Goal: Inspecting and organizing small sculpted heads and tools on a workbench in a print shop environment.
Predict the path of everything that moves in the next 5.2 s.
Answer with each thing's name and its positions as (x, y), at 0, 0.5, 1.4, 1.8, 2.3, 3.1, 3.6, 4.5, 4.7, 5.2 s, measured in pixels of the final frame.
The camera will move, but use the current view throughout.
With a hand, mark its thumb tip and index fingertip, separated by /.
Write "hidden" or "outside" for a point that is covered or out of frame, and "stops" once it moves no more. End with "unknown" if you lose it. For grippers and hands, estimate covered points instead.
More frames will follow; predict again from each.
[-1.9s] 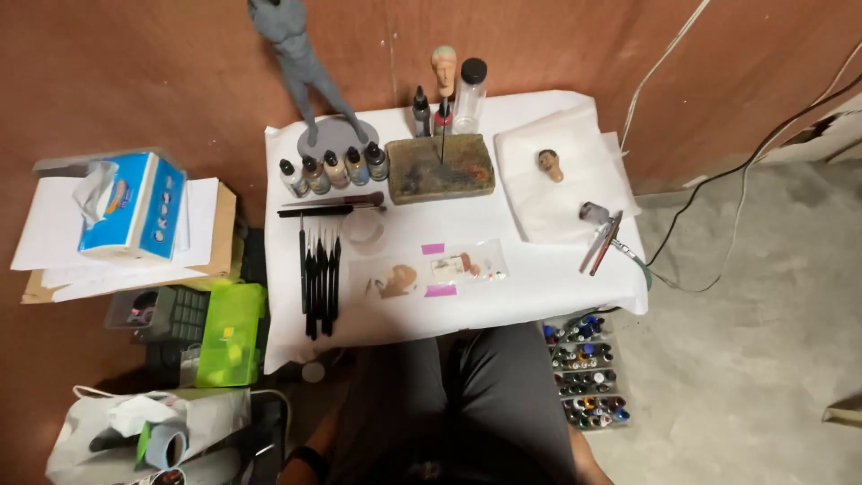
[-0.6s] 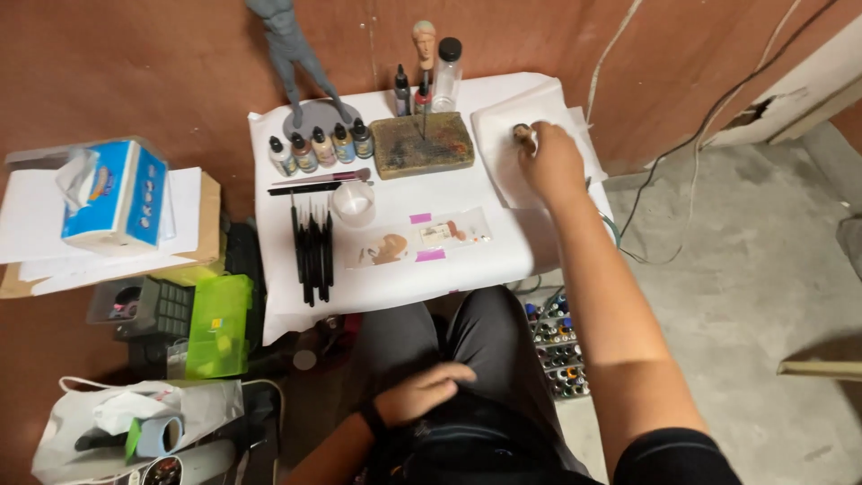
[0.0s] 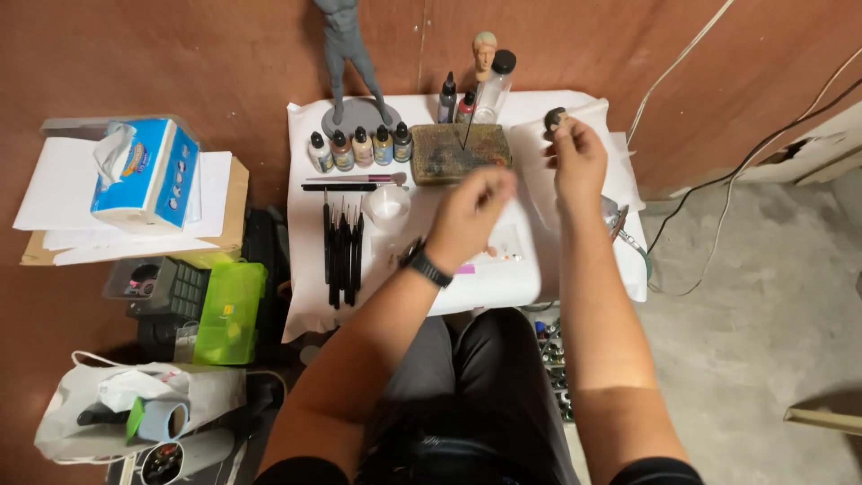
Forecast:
dark-haired sculpted head: (556, 125) (495, 144) (487, 155) (478, 149) (442, 137) (441, 146) (460, 142) (467, 150) (466, 152) (423, 130)
gray-haired sculpted head: (485, 54) (485, 54) (485, 54) (485, 54) (480, 53) (515, 27) (515, 132) (487, 155) (487, 157) (458, 135)
thin metal rod with clip: (470, 120) (470, 120) (470, 120) (470, 120) (474, 105) (493, 96) (507, 207) (489, 241) (488, 240) (478, 208)
left hand: (507, 189)/(512, 183) (487, 138)/(493, 116) (475, 137)/(487, 117) (466, 130)/(480, 111) (427, 127)/(438, 108) (427, 135)/(434, 117) (443, 129)/(465, 113) (455, 134)/(481, 117) (455, 135)/(482, 119) (409, 115)/(434, 101)
right hand: (562, 131)/(558, 127) (495, 155)/(509, 142) (490, 165)/(479, 169) (494, 158)/(480, 159) (476, 122)/(477, 111) (481, 112)/(473, 107) (498, 227)/(488, 224) (492, 204)/(476, 205) (487, 202)/(477, 205) (483, 216)/(480, 211)

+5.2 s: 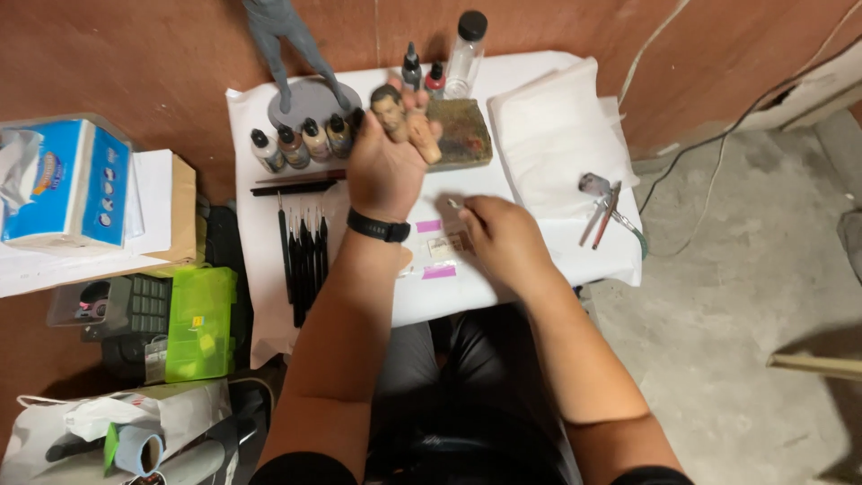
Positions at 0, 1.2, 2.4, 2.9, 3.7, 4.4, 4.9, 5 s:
dark-haired sculpted head: (389, 112) (429, 122) (438, 129) (440, 130) (438, 132) (455, 132) (468, 127) (464, 127)
gray-haired sculpted head: (424, 137) (480, 126) (466, 128) (469, 131) (468, 134) (466, 140) (478, 143) (474, 143)
left hand: (366, 106)/(394, 85) (411, 114)/(433, 94) (423, 121)/(444, 104) (426, 123)/(449, 108) (425, 126)/(443, 107) (444, 122)/(459, 108) stops
right hand: (464, 213)/(460, 206) (466, 142)/(474, 116) (450, 162)/(476, 106) (449, 167)/(476, 107) (448, 166)/(473, 109) (457, 166)/(486, 109) (468, 157)/(475, 124) (469, 154)/(472, 120)

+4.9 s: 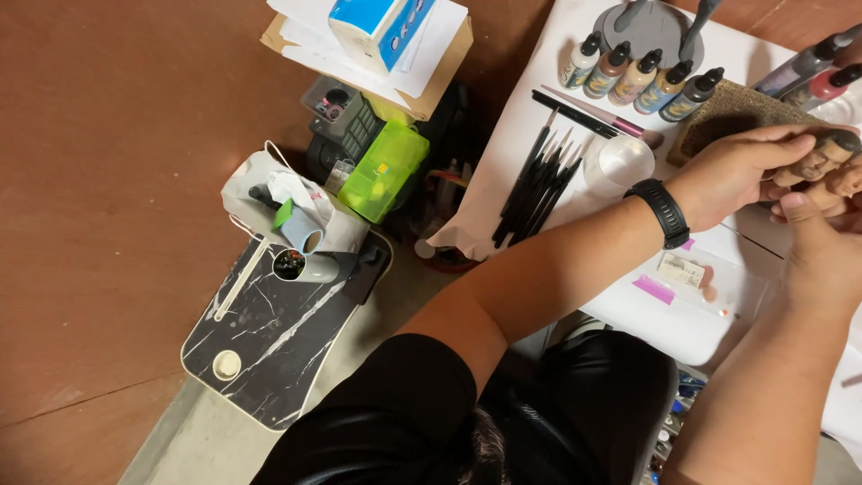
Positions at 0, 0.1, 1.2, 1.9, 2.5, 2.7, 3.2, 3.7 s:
dark-haired sculpted head: (823, 156) (821, 153) (811, 145) (813, 141) (795, 142) (788, 126) (780, 137) hidden
gray-haired sculpted head: (843, 185) (842, 181) (845, 166) (843, 162) (838, 165) outside (808, 164) (797, 170)
left hand: (810, 143)/(828, 137) (811, 138)/(830, 137) (805, 132)/(844, 116) (809, 125)/(850, 107) (789, 126)/(823, 113) (783, 117)/(814, 83) (772, 158)/(799, 107) (779, 173)/(783, 120)
right hand: (786, 189)/(830, 158) (793, 186)/(834, 151) (786, 187)/outside (786, 182)/outside (784, 184)/outside (818, 182)/outside (773, 183)/(842, 145) (742, 177)/(799, 145)

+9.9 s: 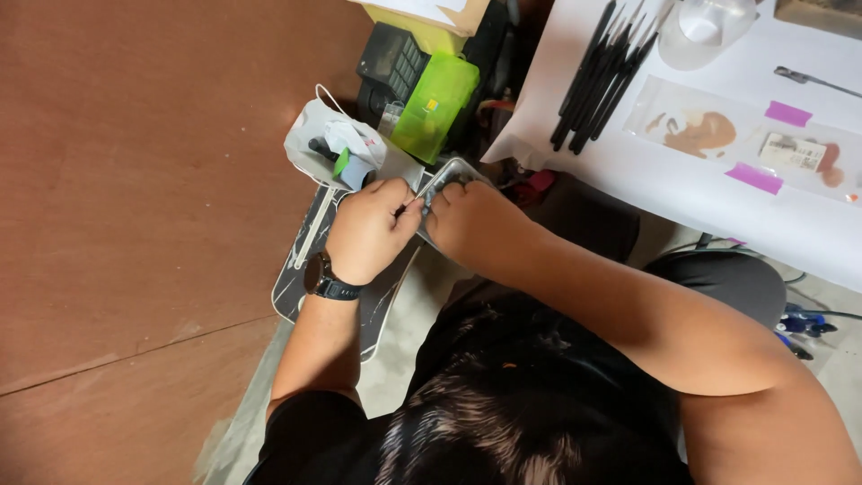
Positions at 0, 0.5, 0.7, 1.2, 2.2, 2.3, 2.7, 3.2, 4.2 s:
small clear plastic container: (451, 195) (468, 221) (474, 222) (476, 220) (480, 215) (480, 215) (480, 213) (468, 211) (452, 234)
left hand: (416, 204)/(402, 213) (429, 200)/(413, 210) (434, 201)/(417, 211) (438, 200)/(421, 209) (438, 198)/(424, 207) (439, 198)/(423, 206) (439, 198)/(424, 206) (430, 194)/(414, 200) (432, 232)/(427, 237)
right hand: (443, 218)/(447, 223) (483, 217)/(477, 192) (480, 212)/(474, 198) (502, 215)/(515, 226) (497, 185)/(510, 192) (497, 185)/(509, 192) (497, 182)/(508, 190) (487, 180)/(496, 184) (465, 233)/(476, 240)

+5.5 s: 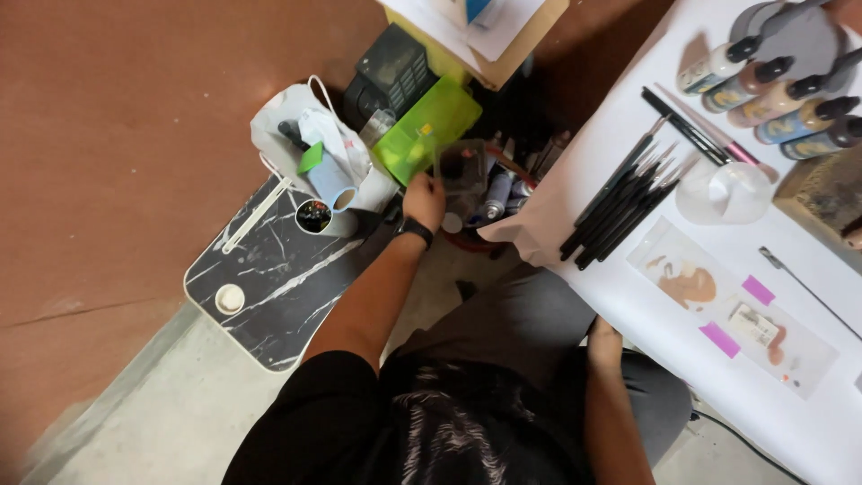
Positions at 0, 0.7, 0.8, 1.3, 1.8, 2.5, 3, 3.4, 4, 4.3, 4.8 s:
small clear plastic container: (462, 171) (313, 272) (311, 265) (318, 271) (318, 271) (318, 271) (318, 271) (318, 271) hidden hidden hidden
black mini drawer cabinet: (396, 67) (396, 67) (396, 67) (396, 67) (399, 66) (361, 49) (351, 73) (515, 194) (734, 296) (729, 301) (720, 299)
small translucent drawer: hidden hidden hidden hidden hidden hidden hidden hidden hidden (767, 370) (761, 397)
left hand: (435, 182)/(430, 190) (308, 295)/(313, 299) (310, 294)/(317, 294) (395, 262)/(392, 257) (414, 90)/(374, 37) (377, 60)/(325, 24) (352, 120)/(304, 16) (488, 315)/(541, 150) (703, 362)/(779, 282) (667, 374)/(767, 285) (655, 365)/(751, 285)
right hand: (592, 321)/(597, 315) (602, 350)/(618, 342) (618, 361)/(634, 352) (616, 384)/(616, 394) (638, 395)/(638, 402) (635, 383)/(634, 390) (618, 385)/(619, 381) (568, 402)/(571, 388) (703, 405)/(698, 392) (777, 375)/(757, 375) (754, 434)/(756, 449)

